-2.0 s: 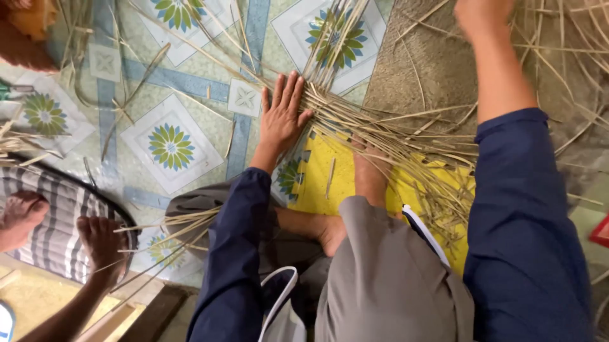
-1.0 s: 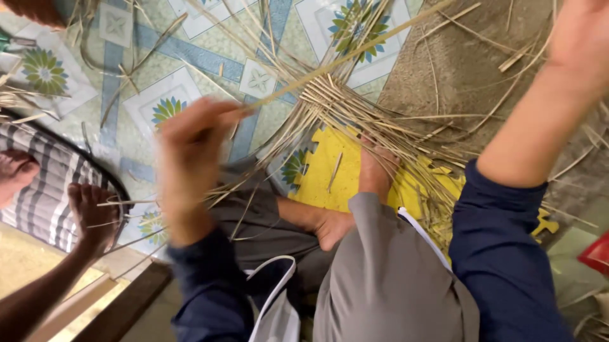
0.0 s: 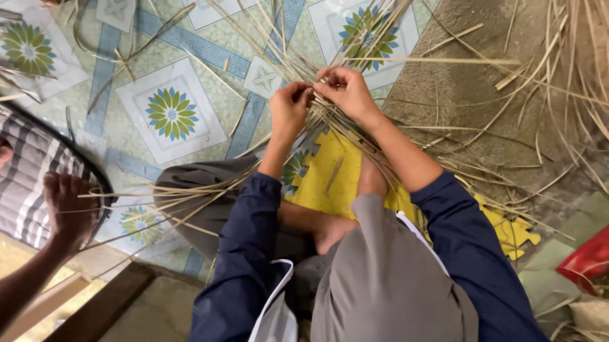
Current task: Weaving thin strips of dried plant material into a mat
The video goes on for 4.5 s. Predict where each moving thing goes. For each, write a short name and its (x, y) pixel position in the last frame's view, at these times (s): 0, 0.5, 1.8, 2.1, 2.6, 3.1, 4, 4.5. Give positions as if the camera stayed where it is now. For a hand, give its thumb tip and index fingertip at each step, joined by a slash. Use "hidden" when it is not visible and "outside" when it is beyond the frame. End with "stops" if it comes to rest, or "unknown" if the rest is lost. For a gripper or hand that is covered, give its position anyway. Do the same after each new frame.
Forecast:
partly woven mat of dried strips: (335, 106) (335, 106) (335, 106) (335, 106) (334, 102) (328, 105) (341, 100) (356, 91)
single long dried strip: (316, 86) (314, 86) (315, 80) (315, 85) (319, 82) (313, 92) (282, 113) hidden
left hand: (310, 91)/(312, 88) (303, 104)/(298, 104) (303, 100)/(303, 97) (306, 102)/(305, 98) (305, 100)/(302, 105) (306, 103)/(301, 98) (210, 150)/(212, 155) (327, 104)/(314, 89)
right hand: (315, 86)/(321, 78) (321, 76)/(321, 78) (324, 62)/(324, 66) (320, 68)/(323, 71) (338, 63)/(342, 68) (330, 84)/(315, 82) (329, 88)/(316, 86) (330, 87)/(323, 85)

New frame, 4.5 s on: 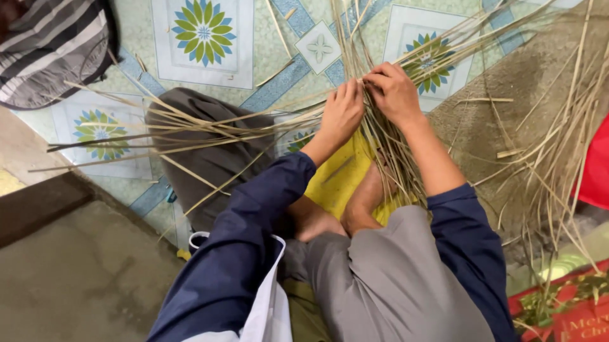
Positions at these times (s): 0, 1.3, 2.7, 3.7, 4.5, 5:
left hand: (358, 98)/(356, 78) (358, 99)/(361, 82) (359, 98)/(360, 86) (358, 99)/(368, 80) stops
right hand: (370, 84)/(365, 79) (368, 63)/(365, 62) (365, 44)/(370, 49) (378, 86)/(377, 82) (381, 86)/(378, 79) (376, 69)/(374, 68)

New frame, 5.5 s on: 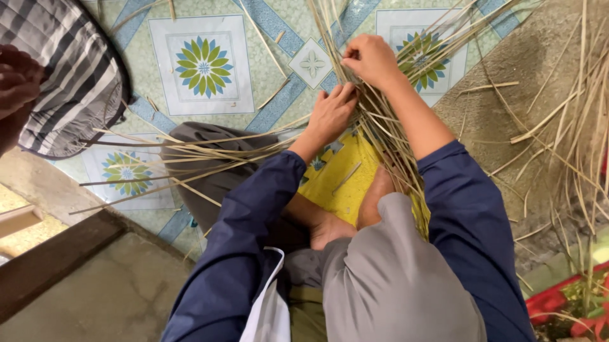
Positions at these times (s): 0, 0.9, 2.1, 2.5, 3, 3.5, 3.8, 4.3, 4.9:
left hand: (351, 106)/(355, 90) (350, 103)/(357, 90) (340, 93)/(357, 81) (339, 101)/(356, 84) (340, 101)/(357, 81) (335, 101)/(335, 106) (336, 107)/(337, 108) (337, 107)/(334, 103) (338, 90)/(357, 83)
right hand: (346, 61)/(347, 60) (372, 95)/(374, 87) (368, 84)/(367, 83) (367, 77)/(369, 78) (370, 87)/(366, 81) (352, 107)/(360, 89) (358, 102)/(339, 80) (414, 27)/(334, 57) (456, 145)/(450, 135)

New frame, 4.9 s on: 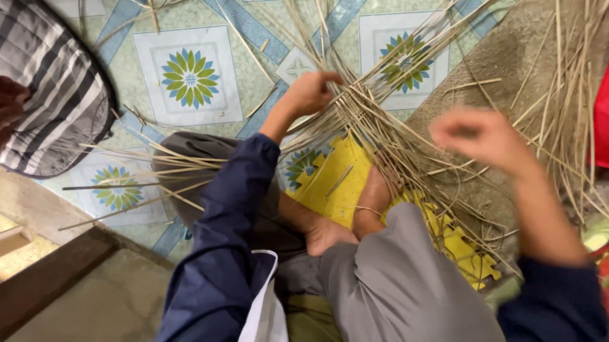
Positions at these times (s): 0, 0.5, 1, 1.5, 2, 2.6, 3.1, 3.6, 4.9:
partly woven mat of dried strips: (356, 103) (345, 103) (344, 105) (342, 107) (342, 110) (350, 105) (344, 111) (342, 110) (341, 116)
left hand: (324, 94)/(343, 85) (334, 92)/(330, 83) (333, 97)/(335, 89) (333, 98)/(336, 91) (336, 94)/(331, 85) (338, 93)/(331, 80) (334, 98)/(328, 84) (336, 97)/(328, 86) (332, 103)/(331, 96)
right hand: (440, 141)/(435, 132) (339, 91)/(339, 79) (339, 83)/(341, 77) (343, 94)/(343, 92) (346, 108)/(340, 103) (406, 84)/(409, 79) (349, 95)/(342, 96) (338, 105)/(337, 94) (337, 105)/(337, 91)

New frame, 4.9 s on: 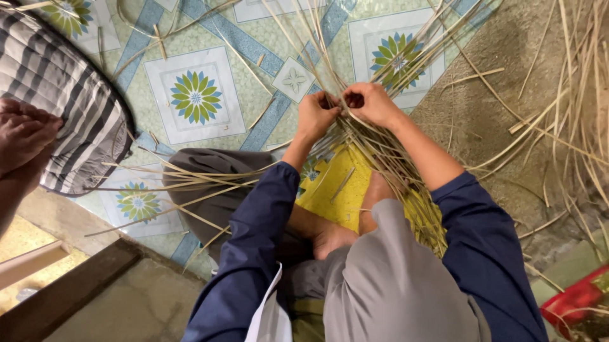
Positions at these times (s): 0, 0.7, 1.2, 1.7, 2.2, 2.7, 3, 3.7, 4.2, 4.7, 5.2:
partly woven mat of dried strips: (348, 123) (350, 126) (350, 123) (350, 124) (348, 125) (349, 124) (347, 125) (347, 122) (350, 124) (355, 114) (366, 117)
left hand: (339, 111)/(337, 104) (338, 117)/(336, 110) (335, 115)/(338, 106) (338, 116)/(331, 107) (336, 117)/(337, 109) (339, 117)/(336, 111) (338, 114)/(337, 104) (343, 108)/(341, 106) (346, 103)/(338, 93) (350, 102)/(341, 113) (352, 103)/(347, 111)
right hand: (344, 113)/(342, 99) (341, 110)/(343, 105) (341, 94)/(344, 97) (339, 114)/(351, 107) (339, 113)/(343, 106) (349, 105)/(345, 94) (353, 113)/(352, 109) (351, 113)/(344, 113) (322, 117)/(322, 108) (380, 112)/(324, 162) (556, 222)/(597, 220)

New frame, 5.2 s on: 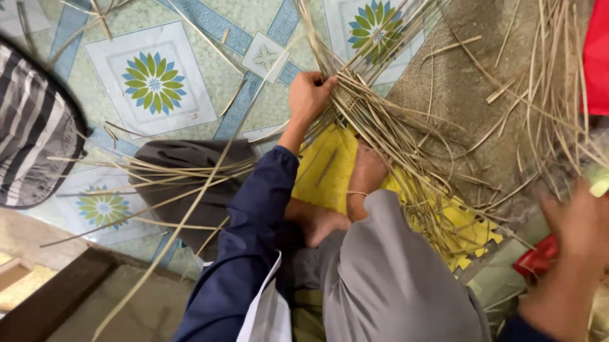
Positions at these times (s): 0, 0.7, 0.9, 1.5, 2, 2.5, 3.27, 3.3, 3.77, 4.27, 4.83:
partly woven mat of dried strips: (348, 95) (327, 91) (329, 91) (330, 97) (333, 99) (331, 99) (330, 101) (330, 101) (331, 102) stops
left hand: (332, 81)/(327, 89) (328, 79)/(328, 80) (328, 79)/(326, 87) (328, 77)/(329, 80) (328, 80)/(329, 85) (331, 84)/(332, 82) (333, 80)/(332, 82) (336, 80)/(332, 83) (332, 79)/(330, 85) (331, 80)/(328, 82) (322, 49)/(323, 56)
right hand: (535, 192)/(573, 187) (334, 69)/(326, 61) (330, 67)/(325, 49) (338, 81)/(343, 80) (345, 87)/(338, 80) (338, 74)/(337, 74) (340, 88)/(342, 84) (340, 89)/(341, 84) (337, 87)/(342, 87) outside/(323, 39) (354, 166)/(350, 159)

